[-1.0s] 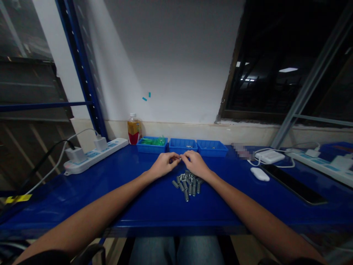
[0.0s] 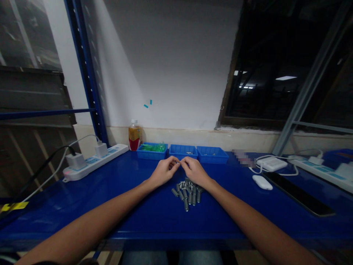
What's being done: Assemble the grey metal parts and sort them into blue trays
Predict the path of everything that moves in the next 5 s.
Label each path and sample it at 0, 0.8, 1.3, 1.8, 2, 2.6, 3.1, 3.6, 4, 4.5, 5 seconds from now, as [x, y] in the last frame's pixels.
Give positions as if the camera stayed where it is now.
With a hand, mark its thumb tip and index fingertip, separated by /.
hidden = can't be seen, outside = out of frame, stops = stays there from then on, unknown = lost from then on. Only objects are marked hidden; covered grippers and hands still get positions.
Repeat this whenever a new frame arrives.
left hand: [180, 164]/[180, 164] [184, 180]/[187, 180] [180, 166]/[178, 166] [180, 167]/[178, 166] [179, 166]/[178, 165] [180, 168]/[180, 168] [179, 166]/[179, 169] [180, 166]/[180, 165] [179, 163]/[178, 172] [180, 167]/[180, 165] [178, 162]/[178, 171]
right hand: [181, 162]/[181, 167] [207, 151]/[208, 154] [181, 168]/[180, 167] [181, 167]/[180, 166] [182, 166]/[180, 167] [182, 165]/[181, 167] [182, 166]/[180, 166] [181, 165]/[181, 169] [181, 165]/[180, 166] stops

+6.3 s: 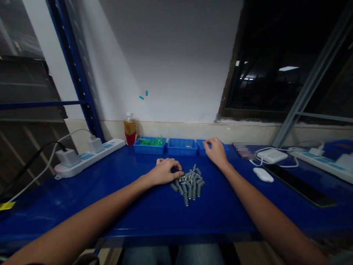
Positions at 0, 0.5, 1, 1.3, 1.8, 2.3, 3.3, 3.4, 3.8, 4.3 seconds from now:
left hand: [183, 174]/[181, 173] [178, 174]/[182, 170] [177, 161]/[173, 163] [180, 159]/[174, 160] [180, 162]/[180, 158] [178, 158]/[177, 166] [175, 172]/[176, 172] [176, 168]/[177, 167] [177, 158]/[175, 153] [178, 161]/[179, 162]
right hand: [204, 143]/[204, 145] [207, 144]/[209, 147] [176, 164]/[176, 161] [177, 164]/[177, 160] [180, 157]/[181, 164] [180, 161]/[177, 160] [200, 146]/[201, 149] [187, 154]/[187, 155] [178, 161]/[178, 162] [179, 158]/[179, 162]

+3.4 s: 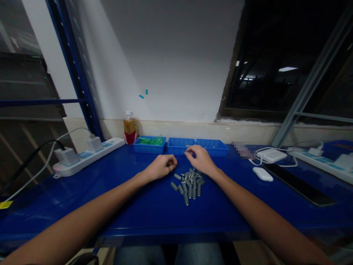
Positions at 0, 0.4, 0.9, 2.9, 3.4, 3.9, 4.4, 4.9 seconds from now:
grey metal cylinder part: hidden [176, 157] [177, 157] [174, 165] [180, 155] [179, 157] [185, 149] [190, 145]
left hand: [176, 166]/[176, 166] [177, 157]/[174, 152] [178, 160]/[178, 161] unknown
right hand: [187, 153]/[187, 154] [178, 160]/[177, 161] [179, 157]/[179, 161] [175, 166]/[175, 166] [181, 152]/[179, 154] [181, 152]/[181, 154] [187, 151]/[187, 151] [194, 147]/[194, 145]

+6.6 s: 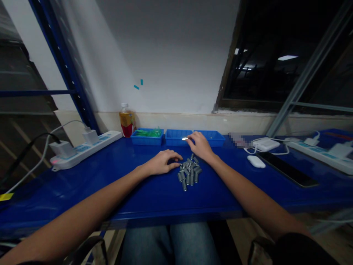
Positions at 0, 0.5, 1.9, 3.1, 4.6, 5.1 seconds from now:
left hand: [180, 164]/[181, 161] [179, 165]/[183, 163] [175, 149]/[176, 148] [173, 145]/[176, 152] [176, 151]/[176, 148] [174, 149]/[175, 149]
right hand: [186, 140]/[186, 141] [193, 137]/[192, 139] [177, 148]/[176, 150] stops

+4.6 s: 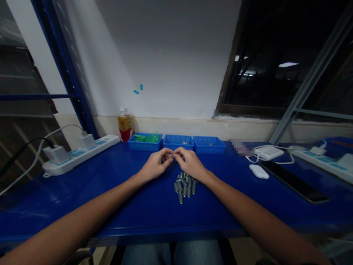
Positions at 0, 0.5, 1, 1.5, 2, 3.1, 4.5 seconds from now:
left hand: [173, 159]/[174, 155] [172, 156]/[173, 157] [171, 154]/[171, 162] [171, 155]/[173, 157] [173, 158]/[173, 154] [176, 162]/[175, 163] [172, 169]/[174, 168]
right hand: [174, 156]/[173, 156] [175, 156]/[174, 157] [174, 158]/[173, 157] [174, 159]/[173, 155] [175, 155]/[174, 158] [179, 151]/[179, 151] [176, 158]/[175, 158]

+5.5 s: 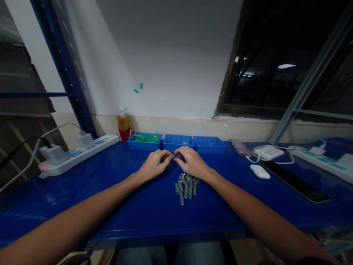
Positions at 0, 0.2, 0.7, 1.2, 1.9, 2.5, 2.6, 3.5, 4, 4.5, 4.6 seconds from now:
small silver metal part: [173, 156] [174, 157] [174, 156] [174, 154] [175, 155] [205, 141] hidden hidden hidden hidden hidden
small silver metal part: hidden hidden hidden hidden hidden hidden hidden [177, 166] [176, 157] stops
left hand: [172, 157]/[174, 158] [173, 157]/[173, 162] [174, 157]/[175, 157] [174, 157]/[174, 159] [175, 158]/[176, 161] [181, 179]/[182, 177] [180, 176]/[181, 176] [174, 169]/[178, 168] [176, 159]/[175, 156] [175, 155]/[176, 159] [175, 155]/[176, 162]
right hand: [176, 159]/[175, 157] [176, 159]/[175, 158] [176, 157]/[177, 159] [176, 156]/[176, 158] [179, 155]/[178, 155] [203, 140]/[204, 143] [199, 141]/[199, 143] [179, 168]/[178, 166] [178, 158]/[178, 160] stops

